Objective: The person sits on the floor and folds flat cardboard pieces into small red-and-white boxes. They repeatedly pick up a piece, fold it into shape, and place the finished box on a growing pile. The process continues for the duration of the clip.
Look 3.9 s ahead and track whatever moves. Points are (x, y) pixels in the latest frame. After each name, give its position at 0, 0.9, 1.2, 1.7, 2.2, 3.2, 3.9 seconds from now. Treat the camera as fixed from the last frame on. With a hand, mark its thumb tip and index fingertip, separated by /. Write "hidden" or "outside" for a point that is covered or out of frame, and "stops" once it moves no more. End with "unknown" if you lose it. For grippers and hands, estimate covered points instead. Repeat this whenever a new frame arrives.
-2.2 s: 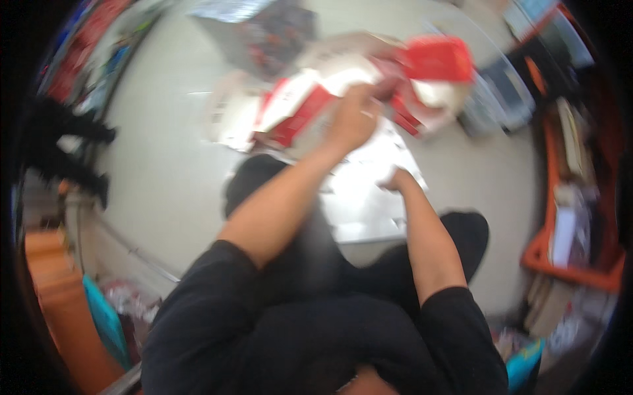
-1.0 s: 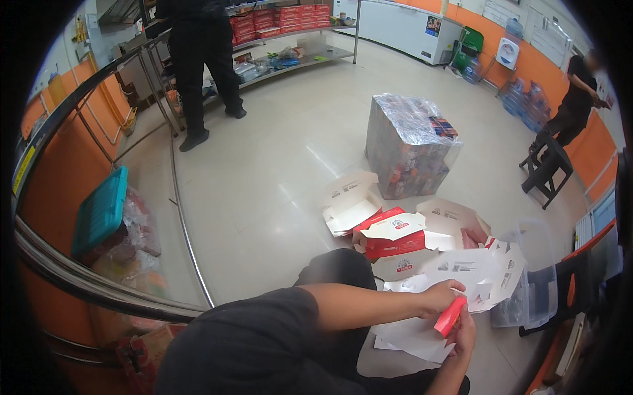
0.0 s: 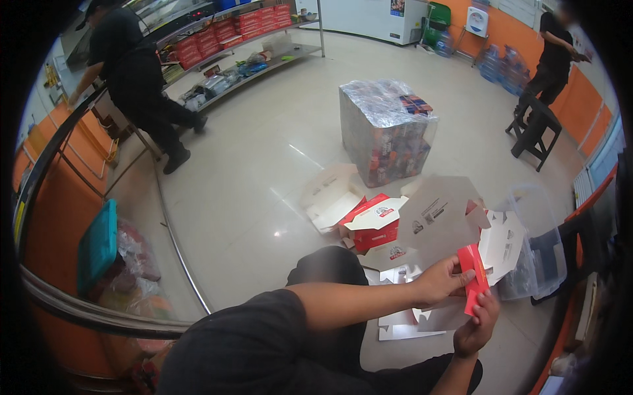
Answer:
red-and-white cardboard box: (453, 255) (467, 286) (459, 290) (464, 292) (465, 293) (525, 283) (525, 283)
left hand: (473, 272)/(478, 266) (454, 295)/(460, 288) (450, 302)/(458, 281) (452, 295)/(462, 265) (452, 296)/(468, 266) (431, 260)/(429, 247) (434, 266)/(428, 253)
right hand: (472, 310)/(475, 300) (490, 289)/(492, 277) (477, 295)/(481, 285) (468, 296)/(476, 291) (456, 303)/(461, 295) (434, 307)/(435, 307) (403, 304)/(407, 307)

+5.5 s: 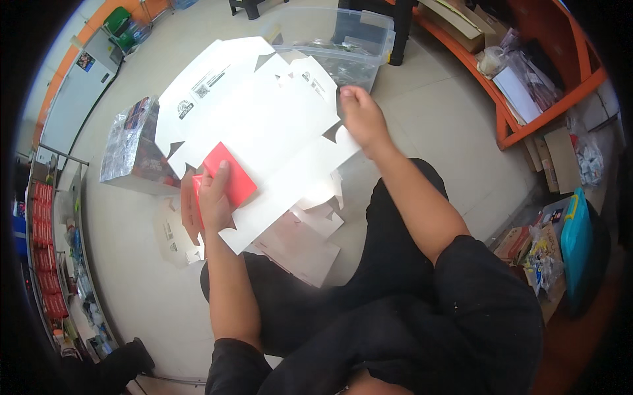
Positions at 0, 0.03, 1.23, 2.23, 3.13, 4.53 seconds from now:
red-and-white cardboard box: (255, 138) (256, 139) (236, 159) (273, 168) (263, 184) (269, 208)
red-and-white cardboard box: hidden hidden (291, 241) (291, 241) (291, 241) (281, 223)
left hand: (225, 162)/(229, 151) (223, 163)/(227, 152) (223, 157)/(226, 148) (269, 177)/(265, 150) (269, 186)/(262, 147) (242, 165)/(224, 160)
right hand: (332, 105)/(327, 102) (338, 102)/(330, 102) (283, 188)/(269, 176) (293, 135)/(286, 123) (293, 185)/(284, 169) (266, 207)/(280, 209)

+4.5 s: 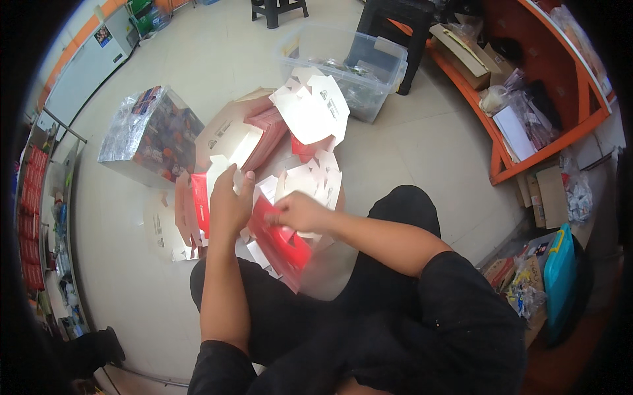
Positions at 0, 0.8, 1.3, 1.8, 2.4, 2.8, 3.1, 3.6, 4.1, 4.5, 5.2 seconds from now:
red-and-white cardboard box: (282, 237) (260, 140) (284, 144) (238, 161) (249, 168) (269, 165) (296, 171) (290, 176) (264, 156) (279, 147) (279, 147)
red-and-white cardboard box: hidden (280, 260) (280, 260) (280, 260) (280, 260) (280, 260) (280, 260) (280, 260) (280, 260) (266, 251) (226, 129)
left hand: (250, 175)/(231, 167) (245, 181)/(241, 164) (277, 179)/(245, 164) (230, 164)/(228, 155) (254, 176)/(257, 158) (271, 176)/(272, 158) (282, 190)/(284, 166) (272, 193)/(271, 156) (255, 164)/(240, 141) (236, 168)/(224, 158) (253, 173)/(255, 166)
right hand: (267, 219)/(280, 224) (345, 111)/(321, 112) (303, 155)/(303, 162) (293, 199)/(278, 185) (292, 195)/(279, 180) (319, 146)/(298, 140) (321, 139)/(313, 121) (297, 178)/(295, 160) (282, 226)/(278, 197) (279, 253)/(283, 252) (289, 166)/(265, 170)

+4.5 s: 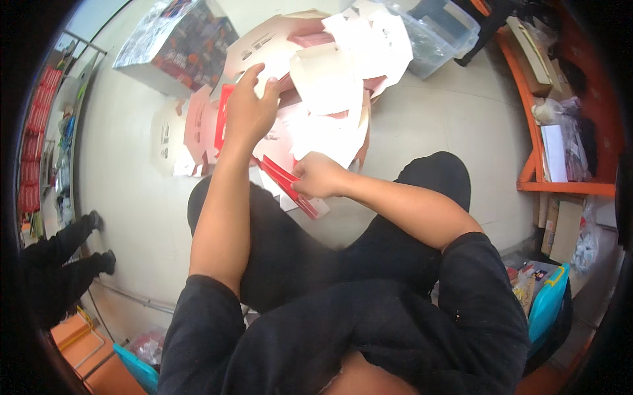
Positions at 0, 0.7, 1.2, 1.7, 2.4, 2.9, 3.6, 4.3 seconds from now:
red-and-white cardboard box: (289, 183) outside outside (411, 36) (436, 16) (420, 39) (424, 27) (392, 79)
left hand: (273, 79)/(260, 68) (300, 85)/(299, 80) (276, 71)/(282, 79) (278, 80)/(289, 73) (298, 88)/(326, 78) (293, 84)/(312, 86) (300, 85)/(320, 83) (340, 133)/(305, 86)
right hand: (296, 185)/(301, 186) (347, 88)/(313, 87) (373, 72)/(373, 51) (356, 108)/(354, 92) (325, 119)/(327, 98) (325, 119)/(327, 99) (325, 117)/(321, 93) (352, 76)/(353, 71)

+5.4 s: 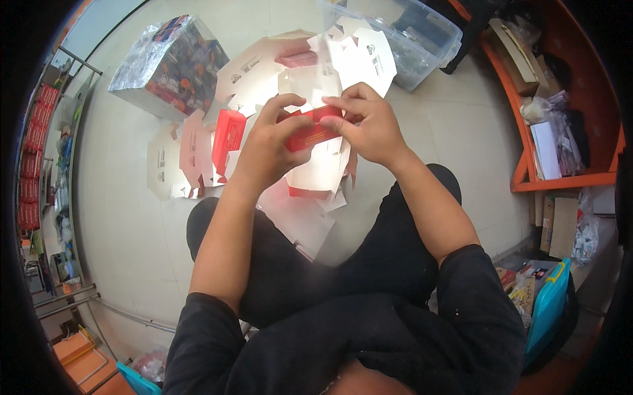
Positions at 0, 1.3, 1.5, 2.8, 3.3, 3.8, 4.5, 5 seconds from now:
red-and-white cardboard box: (315, 126) (311, 44) stops
red-and-white cardboard box: (299, 222) (282, 161) (299, 130) (294, 97) (276, 107) (234, 94) (246, 99) (250, 103)
left hand: (307, 148)/(311, 125) (295, 126)/(245, 92) (346, 186)/(295, 97) (301, 113)/(293, 114) (308, 123)/(318, 112) (255, 94)/(269, 84) (265, 102)/(283, 88) (264, 102)/(284, 94)
right hand: (326, 126)/(324, 104) (309, 131)/(305, 137) (352, 119)/(308, 131) (337, 111)/(336, 109) (323, 119)/(312, 112) (324, 152)/(313, 118) (319, 140)/(314, 127) (346, 130)/(341, 117)

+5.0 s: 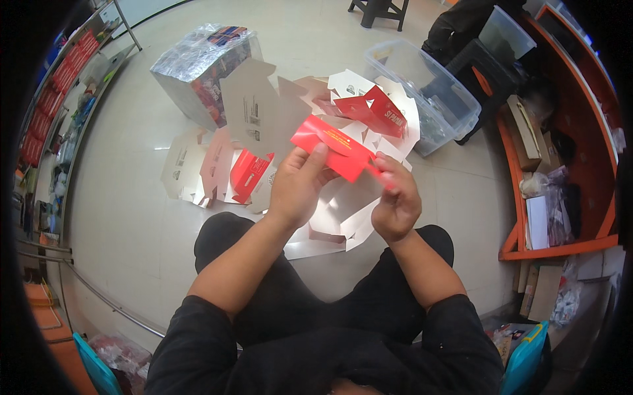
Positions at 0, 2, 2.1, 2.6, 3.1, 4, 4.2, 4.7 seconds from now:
red-and-white cardboard box: (321, 143) (361, 172) (361, 174) (363, 170) (363, 168) (272, 119) stops
red-and-white cardboard box: hidden (364, 218) (364, 218) (364, 218) (364, 218) (358, 187) (356, 187) (327, 177)
left hand: (318, 143)/(334, 140) (344, 198)/(357, 184) (342, 196)/(356, 185) (340, 194)/(356, 184) (336, 191)/(355, 184) (309, 199)/(313, 172) (310, 198)/(309, 178) (328, 153)/(331, 154)
right hand: (382, 186)/(380, 173) (373, 173)/(379, 156) (373, 172)/(377, 155) (372, 173)/(374, 157) (368, 171)/(370, 157) (366, 184)/(377, 148) (393, 170)/(406, 139) (346, 202)/(343, 169)

